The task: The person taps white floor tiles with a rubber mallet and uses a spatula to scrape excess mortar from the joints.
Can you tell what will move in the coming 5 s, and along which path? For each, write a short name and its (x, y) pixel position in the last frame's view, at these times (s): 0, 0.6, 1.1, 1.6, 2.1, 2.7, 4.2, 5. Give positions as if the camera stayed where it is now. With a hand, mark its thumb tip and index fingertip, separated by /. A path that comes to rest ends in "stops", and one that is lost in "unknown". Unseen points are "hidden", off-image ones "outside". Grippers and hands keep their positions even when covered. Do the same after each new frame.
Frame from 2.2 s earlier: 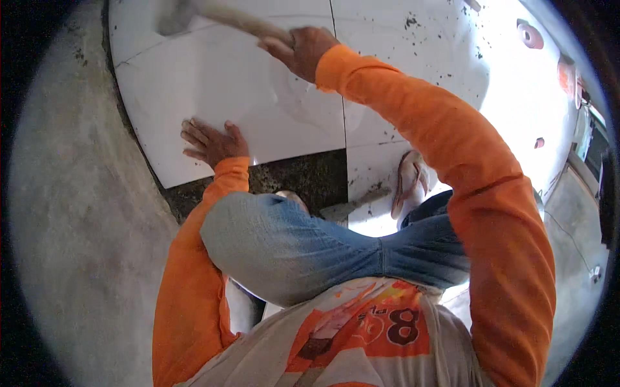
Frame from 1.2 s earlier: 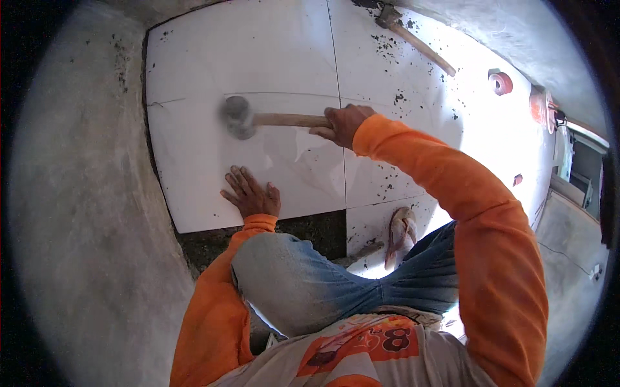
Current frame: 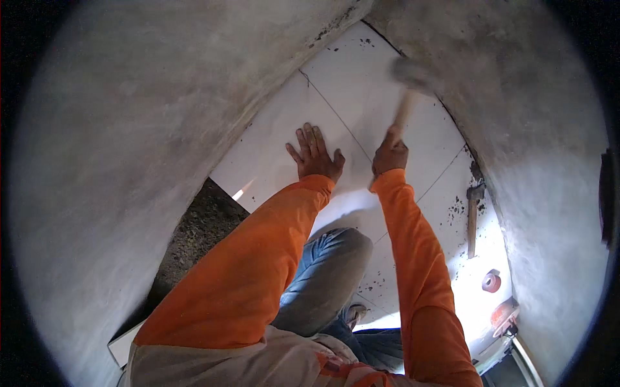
rubber mallet with wooden handle: (406, 101) (386, 71) (391, 67) (407, 78) (415, 86) (379, 68) (424, 142) (418, 322)
left hand: (337, 151)/(314, 127) (330, 142)/(315, 110) (326, 129)/(309, 103) unknown
right hand: (403, 122)/(386, 137) (382, 100)/(382, 119) (379, 93)/(375, 115) (382, 103)/(380, 120) (396, 98)/(387, 114) (382, 97)/(385, 117) (425, 175)/(424, 179) (403, 333)/(393, 335)

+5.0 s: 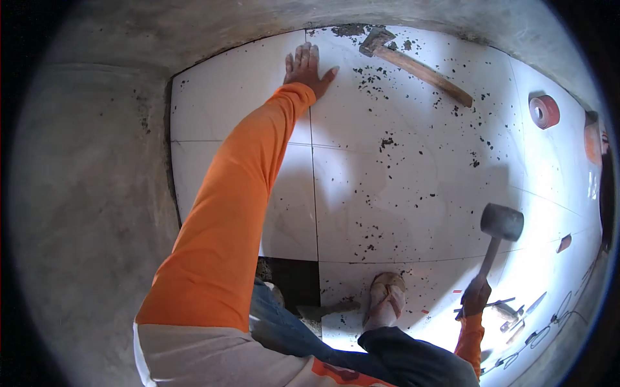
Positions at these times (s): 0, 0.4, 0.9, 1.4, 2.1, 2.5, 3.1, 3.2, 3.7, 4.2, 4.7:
rubber mallet with wooden handle: (494, 246) (463, 212) (448, 195) (443, 224) (196, 93) (215, 170) (229, 160) (223, 158) (199, 168) (188, 171) (203, 165)
left hand: (335, 70)/(314, 45) (344, 146)/(317, 117) (340, 264)/(324, 237) (262, 365)/(256, 348) (207, 169)/(192, 155) (204, 167)/(186, 162) (208, 175)/(190, 164) (208, 175)/(189, 163) (212, 176)/(199, 165) (211, 173)/(195, 166) (199, 170)/(180, 165)
right hand: (481, 275)/(471, 285) (456, 244)/(451, 257) (442, 229)/(437, 245) (427, 241)/(425, 242) (212, 177)/(229, 166) (219, 207)/(234, 217) (236, 193)/(246, 193) (229, 193)/(239, 195) (228, 195)/(238, 197) (221, 199)/(228, 193) (226, 209)/(235, 199)

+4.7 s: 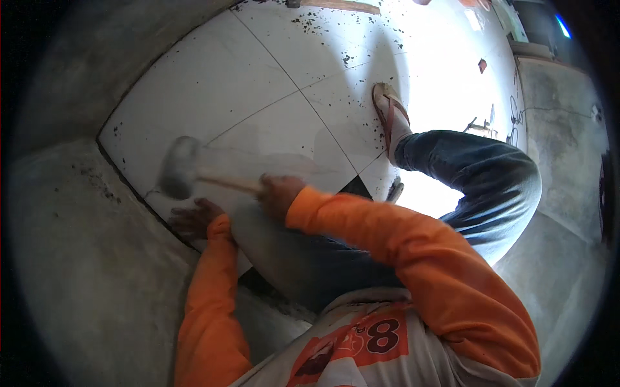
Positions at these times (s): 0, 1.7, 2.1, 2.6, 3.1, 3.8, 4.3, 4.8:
rubber mallet with wooden handle: (208, 179) (108, 105) (166, 120) (190, 107) (172, 122) (177, 113) (184, 135) (177, 140)
left hand: (194, 199)/(172, 212) (219, 188)/(192, 180) (226, 186)/(197, 178) (235, 185)/(205, 173) (231, 183)/(203, 173) (237, 184)/(209, 173) (237, 186)/(208, 174) (239, 188)/(205, 179)
right hand: (266, 196)/(264, 183) (150, 145)/(170, 141) (195, 139)/(210, 128) (219, 123)/(229, 117) (194, 129)/(225, 129) (202, 130)/(228, 135) (205, 158)/(225, 152) (199, 153)/(221, 162)

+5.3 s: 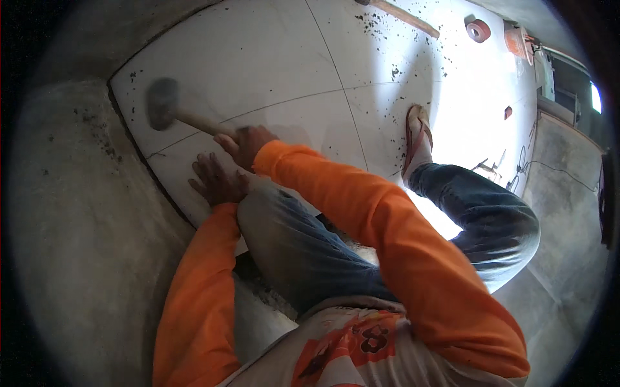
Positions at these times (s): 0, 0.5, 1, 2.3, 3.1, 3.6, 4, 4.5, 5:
rubber mallet with wooden handle: (187, 117) (186, 103) (172, 120) (431, 85) (471, 137) (462, 145) stops
left hand: (242, 173)/(212, 155) (247, 169)/(220, 150) (233, 168)/(199, 158) (192, 160)/(165, 155) (278, 169)/(254, 153) (365, 183)/(365, 160) (386, 233)/(387, 220) (315, 262)/(310, 260) (252, 227)/(231, 226)
right hand: (218, 143)/(235, 151) (227, 125)/(247, 135) (208, 132)/(235, 136) (441, 101)/(454, 111) (463, 124)/(457, 133) (467, 69)/(475, 72) (385, 17)/(388, 6) (394, 9)/(402, 2) (301, 137)/(293, 119)

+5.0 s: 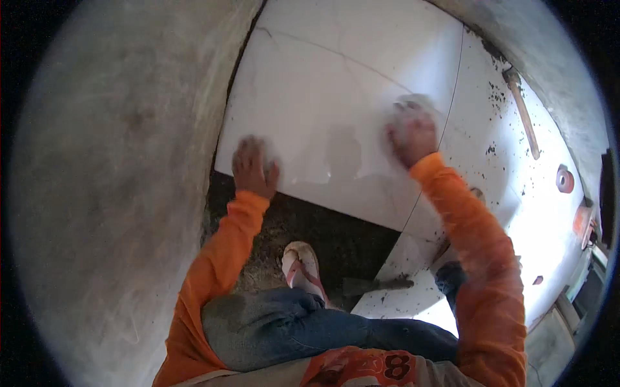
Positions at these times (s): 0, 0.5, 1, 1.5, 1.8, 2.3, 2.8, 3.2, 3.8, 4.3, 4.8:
metal spatula: (375, 285) (375, 285) (372, 260) (280, 37) (268, 30) (235, 143) (262, 33) (226, 195) (250, 64) (237, 172) (260, 103)
left hand: (274, 162)/(260, 140) (259, 137)/(245, 117) (259, 160)/(236, 143) (261, 181)/(235, 169) (261, 180)/(236, 170) (267, 192)/(243, 177) (212, 284)/(232, 270) (174, 287)/(188, 265) (168, 319)/(177, 295) (181, 321)/(182, 295) (186, 315)/(174, 285)
right hand: (391, 127)/(397, 108) (413, 233)/(418, 229) (387, 272)/(388, 258) (264, 77)/(272, 72) (247, 73)/(259, 59) (229, 201)/(230, 182) (249, 81)/(253, 75) (215, 217)/(220, 206) (230, 115)/(236, 103) (244, 208)/(250, 199) (268, 156)/(266, 130)

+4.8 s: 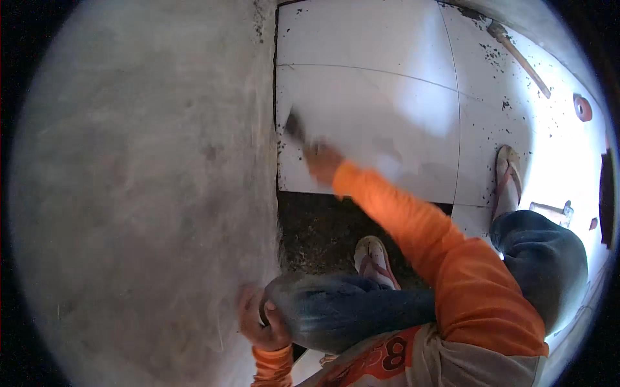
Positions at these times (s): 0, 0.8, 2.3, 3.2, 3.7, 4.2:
metal spatula: (297, 131) (290, 18) (286, 30) (292, 38) (295, 62) (295, 78)
left hand: (268, 310)/(255, 288) (118, 262)/(97, 244) (118, 269)/(104, 259) (122, 265)/(111, 256) (118, 267)/(109, 255) (123, 262)/(117, 250)
right hand: (317, 172)/(309, 151) (282, 47)/(286, 45) (290, 48)/(298, 47) (296, 55)/(305, 53) (306, 72)/(316, 73) (301, 94)/(311, 91)

